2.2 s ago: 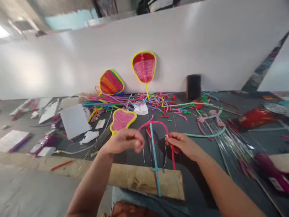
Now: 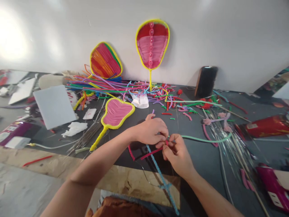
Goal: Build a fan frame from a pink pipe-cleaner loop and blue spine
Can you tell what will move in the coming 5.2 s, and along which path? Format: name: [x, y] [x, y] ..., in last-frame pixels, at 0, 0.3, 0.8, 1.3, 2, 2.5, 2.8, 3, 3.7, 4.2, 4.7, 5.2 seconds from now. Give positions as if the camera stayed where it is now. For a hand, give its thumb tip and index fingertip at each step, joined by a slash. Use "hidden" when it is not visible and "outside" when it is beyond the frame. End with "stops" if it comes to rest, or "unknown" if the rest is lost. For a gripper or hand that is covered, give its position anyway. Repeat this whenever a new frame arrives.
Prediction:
wire fan frame with pink pipe-cleaner loop and blue spine: [153, 157] [152, 156] [154, 156] [159, 157] [166, 157] [164, 160] [165, 158] [163, 157] [157, 157] [153, 154] stops
left hand: [164, 138]/[162, 142] [163, 137]/[162, 141] [166, 136]/[164, 140] [172, 138]/[170, 142] [177, 139]/[173, 143] [177, 143]/[176, 149] [176, 142]/[176, 148] [175, 142]/[176, 149] [169, 140]/[170, 146] [160, 135]/[162, 140] [163, 139]/[165, 141] [164, 140]/[166, 144]
right hand: [162, 144]/[171, 142] [167, 146]/[167, 141] [167, 148]/[161, 145] [174, 161]/[168, 163] [172, 160]/[168, 160] [174, 159]/[170, 160] [176, 154]/[172, 153] [175, 150]/[172, 150] [176, 140]/[174, 144] [173, 147]/[173, 150] [176, 146]/[174, 148] [178, 141]/[172, 147]

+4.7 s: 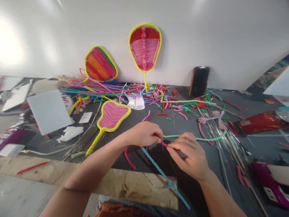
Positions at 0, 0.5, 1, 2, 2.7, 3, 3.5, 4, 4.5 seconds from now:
wire fan frame with pink pipe-cleaner loop and blue spine: [149, 156] [148, 157] [154, 161] [153, 159] [149, 153] [150, 154] [151, 155] stops
left hand: [159, 140]/[161, 142] [159, 141]/[161, 145] [164, 146]/[166, 152] [161, 141]/[163, 149] [155, 135]/[156, 141] [158, 136]/[158, 141] [158, 137]/[159, 141] [166, 144]/[164, 146] [163, 141]/[161, 145]
right hand: [171, 147]/[169, 149] [173, 141]/[167, 147] [174, 163]/[166, 164] [164, 151]/[159, 153] [165, 151]/[159, 150] [171, 145]/[166, 146] [165, 150]/[165, 153] [163, 151]/[166, 153] [164, 148]/[160, 151]

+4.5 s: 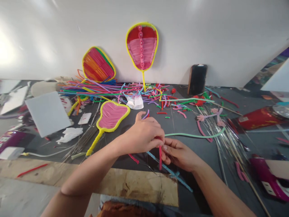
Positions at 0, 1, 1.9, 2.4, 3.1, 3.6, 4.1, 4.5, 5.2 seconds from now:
wire fan frame with pink pipe-cleaner loop and blue spine: [152, 155] [152, 155] [151, 152] [159, 158] [162, 163] [153, 158] [150, 153] [149, 151] [161, 160]
left hand: [162, 139]/[160, 144] [160, 137]/[159, 144] [157, 134]/[156, 140] [166, 140]/[166, 146] [168, 144]/[168, 153] [158, 138]/[159, 145] [159, 136]/[158, 142] [155, 134]/[156, 140] [165, 141]/[167, 147]
right hand: [163, 146]/[159, 150] [165, 141]/[163, 144] [172, 154]/[164, 148] [168, 153]/[160, 153] [170, 159]/[167, 158] [170, 142]/[169, 146] [168, 140]/[167, 144] [163, 151]/[163, 152] [169, 157]/[162, 156]

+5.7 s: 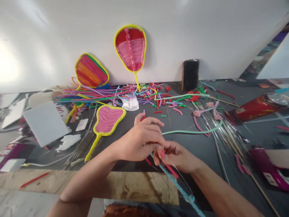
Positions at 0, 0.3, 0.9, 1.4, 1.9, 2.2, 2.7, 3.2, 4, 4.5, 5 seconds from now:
wire fan frame with pink pipe-cleaner loop and blue spine: [156, 161] [154, 155] [154, 152] [149, 170] [145, 154] [144, 152] [150, 155] [154, 154] [147, 158] [147, 153] [146, 147]
left hand: [159, 144]/[163, 153] [154, 140]/[155, 147] [160, 139]/[162, 140] [152, 155]/[152, 162] [149, 138]/[150, 144] [149, 136]/[150, 142] [151, 138]/[151, 144] [160, 140]/[156, 144] [154, 138]/[158, 147] [150, 137]/[152, 143] [149, 132]/[150, 136]
right hand: [161, 159]/[161, 160] [165, 144]/[164, 142] [172, 140]/[169, 134] [163, 161]/[163, 166] [169, 144]/[166, 147] [158, 154]/[153, 155] [173, 139]/[170, 139] [160, 156]/[159, 159] [160, 146]/[160, 148] [162, 153]/[157, 153] [161, 144]/[167, 153]

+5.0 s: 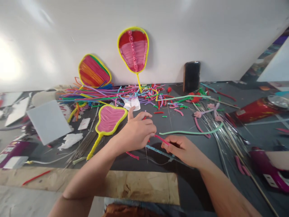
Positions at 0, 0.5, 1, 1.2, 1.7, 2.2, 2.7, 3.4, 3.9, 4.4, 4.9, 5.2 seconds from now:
wire fan frame with pink pipe-cleaner loop and blue spine: [148, 146] [151, 147] [150, 147] [151, 146] [153, 147] [150, 148] [144, 142] [144, 147] [146, 149] [145, 146] stops
left hand: [151, 131]/[152, 136] [149, 134]/[156, 141] [152, 136]/[157, 144] [151, 134]/[159, 142] [150, 135]/[159, 142] [150, 141]/[155, 147] [144, 136]/[150, 140] [155, 138]/[151, 140] [159, 138]/[154, 142] [151, 133]/[155, 140] stops
right hand: [163, 144]/[168, 152] [167, 147]/[166, 152] [160, 145]/[158, 149] [162, 153]/[163, 153] [166, 148]/[166, 157] [168, 144]/[168, 148] [172, 144]/[166, 142] [163, 145]/[161, 151] [161, 147]/[160, 153] [162, 144]/[163, 149] [166, 147]/[161, 148] [160, 153]/[158, 150]

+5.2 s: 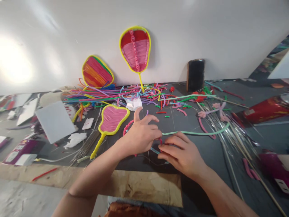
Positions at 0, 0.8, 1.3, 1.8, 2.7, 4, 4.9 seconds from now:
left hand: [152, 134]/[157, 139] [150, 136]/[158, 140] [150, 131]/[156, 136] [149, 133]/[156, 139] [150, 134]/[158, 138] [149, 133]/[157, 137] [150, 127]/[161, 128]
right hand: [161, 154]/[159, 150] [163, 143]/[164, 146] [171, 134]/[162, 140] [167, 140]/[169, 147] [168, 139]/[163, 147] [165, 142]/[166, 134] [162, 143]/[166, 150]

